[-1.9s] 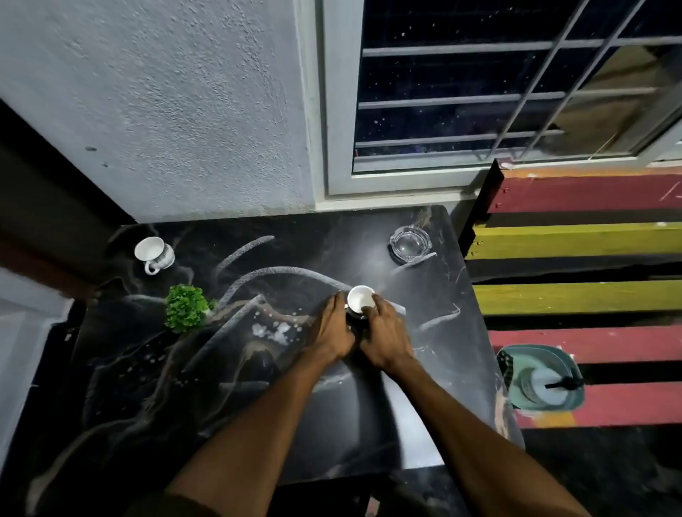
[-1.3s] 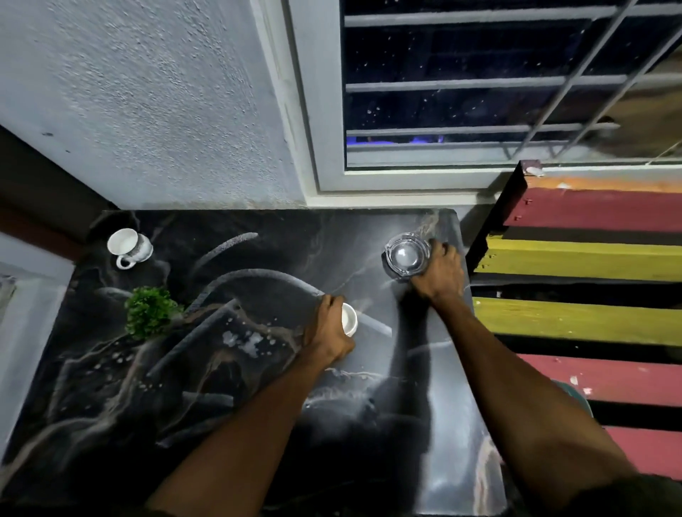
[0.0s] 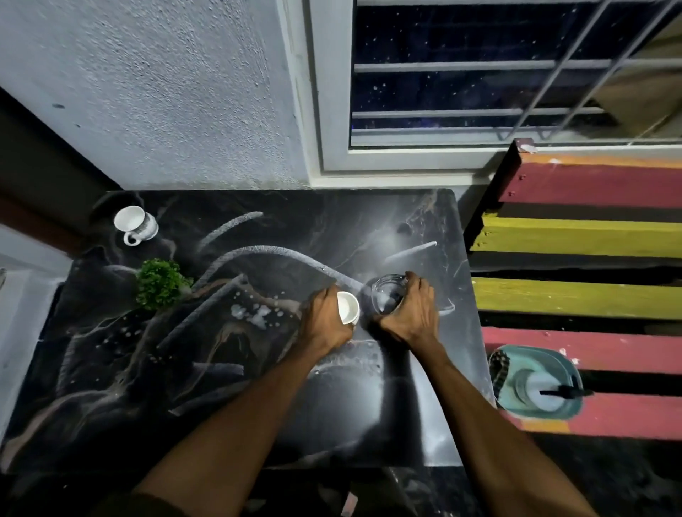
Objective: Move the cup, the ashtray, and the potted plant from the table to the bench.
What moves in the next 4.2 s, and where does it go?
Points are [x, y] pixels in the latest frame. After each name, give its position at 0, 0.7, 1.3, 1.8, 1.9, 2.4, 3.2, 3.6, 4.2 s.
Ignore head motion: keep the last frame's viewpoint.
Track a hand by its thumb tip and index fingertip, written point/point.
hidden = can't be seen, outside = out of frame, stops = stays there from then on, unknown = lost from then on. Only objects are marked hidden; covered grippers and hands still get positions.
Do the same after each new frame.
small white cup: [347, 308] [448, 312] [548, 306] [507, 292] [503, 291] [496, 285] stops
clear glass ashtray: [389, 294] [496, 323] [568, 309] [539, 298] [535, 297] [519, 292] [514, 295] [524, 295] [524, 295]
left hand: [359, 323]/[341, 289] [454, 336]/[442, 297] [554, 324]/[539, 290] [513, 306]/[500, 282] [509, 306]/[495, 281] [501, 296]/[488, 274] [502, 301]/[487, 269] [536, 294]/[510, 266] [401, 292]/[391, 265]
right hand: [366, 311]/[403, 279] [473, 343]/[524, 308] [568, 328]/[597, 294] [542, 311]/[561, 285] [539, 311]/[556, 286] [527, 307]/[541, 281] [523, 312]/[543, 276] [536, 306]/[538, 287] [428, 291]/[419, 260]

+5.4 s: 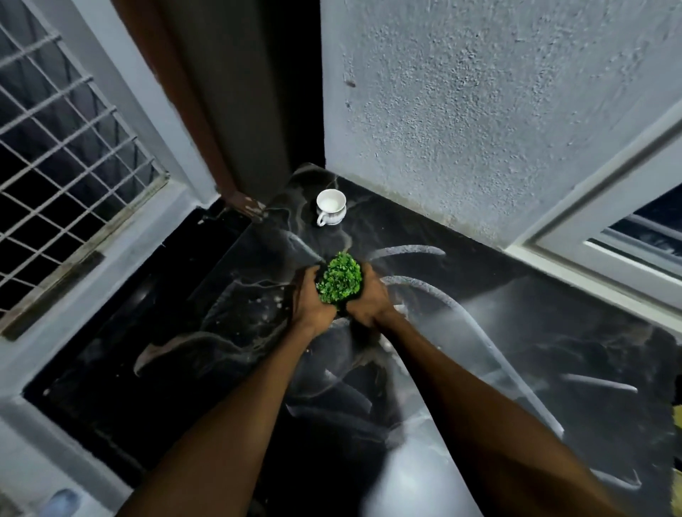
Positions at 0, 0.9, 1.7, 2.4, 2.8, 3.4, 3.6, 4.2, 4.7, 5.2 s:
small green potted plant: [340, 279] [283, 252] [349, 257] outside outside outside outside outside outside outside
white patterned cup: [331, 207] [329, 204] [396, 252] outside outside outside outside outside stops
left hand: [345, 303]/[327, 277] [301, 277]/[287, 263] [358, 281]/[351, 261] outside/[678, 426] outside outside outside outside outside outside
right hand: [337, 304]/[353, 267] [318, 220]/[339, 186] [384, 265]/[400, 240] outside outside outside outside outside outside outside

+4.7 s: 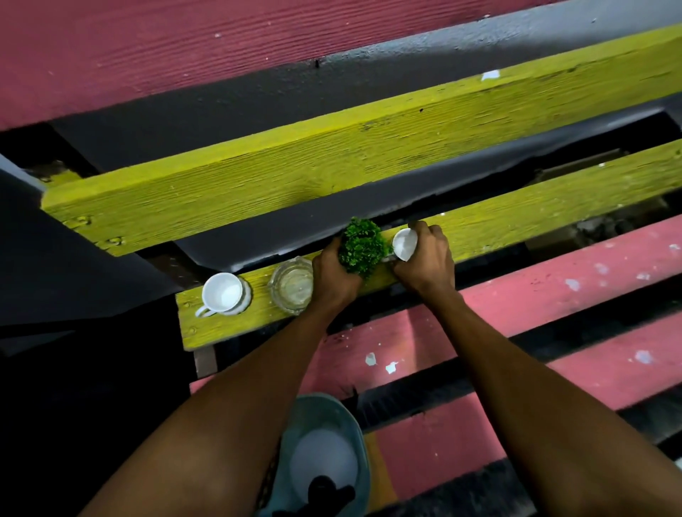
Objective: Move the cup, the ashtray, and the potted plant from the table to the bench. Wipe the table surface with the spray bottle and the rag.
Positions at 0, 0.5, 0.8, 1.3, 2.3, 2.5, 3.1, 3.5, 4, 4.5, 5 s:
white spray bottle with black nozzle: [324, 470] [324, 470] [324, 470] [324, 470] [324, 470] [324, 470] [319, 479] [283, 464] [220, 474] [192, 501] outside
checkered rag: [269, 478] [269, 478] [269, 478] [269, 478] [269, 478] [269, 478] [269, 478] [269, 478] [269, 478] [262, 431] [260, 469]
left hand: [366, 265]/[351, 236] [368, 278]/[339, 234] [367, 280]/[322, 222] [299, 353]/[278, 278] outside outside/[251, 506] outside/[302, 477] [282, 499]/[215, 407] [208, 474]/[173, 454] [160, 480]/[150, 462] [154, 507]/[130, 497]
right hand: [388, 261]/[411, 226] [390, 265]/[411, 224] [385, 267]/[413, 223] [306, 346]/[332, 284] outside outside/[333, 491] [293, 512]/[310, 495] outside [289, 503]/[264, 503] [253, 443]/[290, 442] [277, 467]/[274, 466]

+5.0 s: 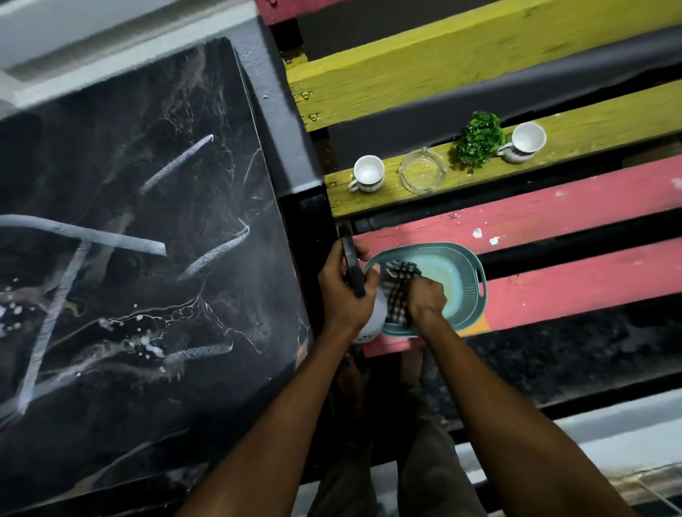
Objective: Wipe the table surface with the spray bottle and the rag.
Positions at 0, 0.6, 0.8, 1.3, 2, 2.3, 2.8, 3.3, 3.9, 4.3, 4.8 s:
white spray bottle with black nozzle: [364, 301] [359, 316] [301, 340] [125, 496] outside outside outside outside outside outside outside
checkered rag: [399, 290] [415, 302] [353, 322] [130, 408] outside outside outside outside outside outside outside
left hand: [375, 265]/[366, 254] [373, 282]/[362, 264] [296, 306]/[277, 298] [48, 453]/[37, 447] outside outside outside outside outside outside outside
right hand: [416, 285]/[408, 289] [399, 257]/[385, 256] [333, 273]/[325, 271] [133, 359]/[141, 348] outside outside outside outside outside outside outside

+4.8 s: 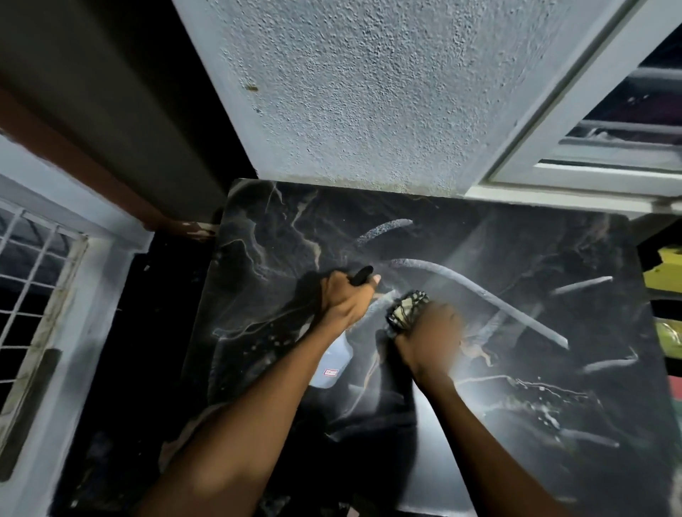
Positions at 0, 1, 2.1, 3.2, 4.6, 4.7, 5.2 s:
white spray bottle with black nozzle: [334, 346] [273, 362] [291, 354] [257, 310] [206, 294] [201, 294] [192, 295]
checkered rag: [409, 311] [408, 311] [442, 285] [317, 269] [315, 201] [271, 205] [271, 195]
left hand: [379, 272]/[364, 287] [316, 281]/[301, 297] [347, 287]/[335, 294] [288, 246]/[286, 263] [246, 226]/[241, 243] [236, 226]/[236, 243] [214, 228]/[217, 241]
right hand: [389, 329]/[427, 317] [396, 331]/[429, 318] [448, 294]/[446, 293] [322, 289]/[313, 259] [309, 221]/[320, 196] [273, 230]/[275, 201] [269, 218]/[272, 192]

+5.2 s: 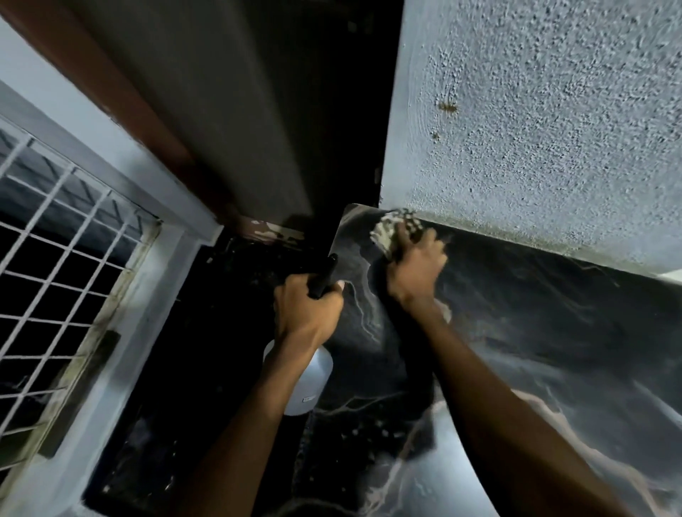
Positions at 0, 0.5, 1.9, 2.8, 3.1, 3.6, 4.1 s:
white spray bottle with black nozzle: [303, 362] [274, 378] outside outside outside outside outside
checkered rag: [395, 231] [340, 219] [354, 339] [381, 358] [401, 356] [361, 418] [345, 373]
left hand: [343, 278]/[337, 290] [306, 289]/[306, 300] [288, 481]/[270, 492] outside outside outside outside
right hand: [390, 261]/[395, 227] [347, 248]/[343, 210] [367, 349]/[351, 329] [389, 377]/[378, 349] [409, 378]/[407, 350] [371, 450]/[365, 404] [355, 391]/[354, 357]

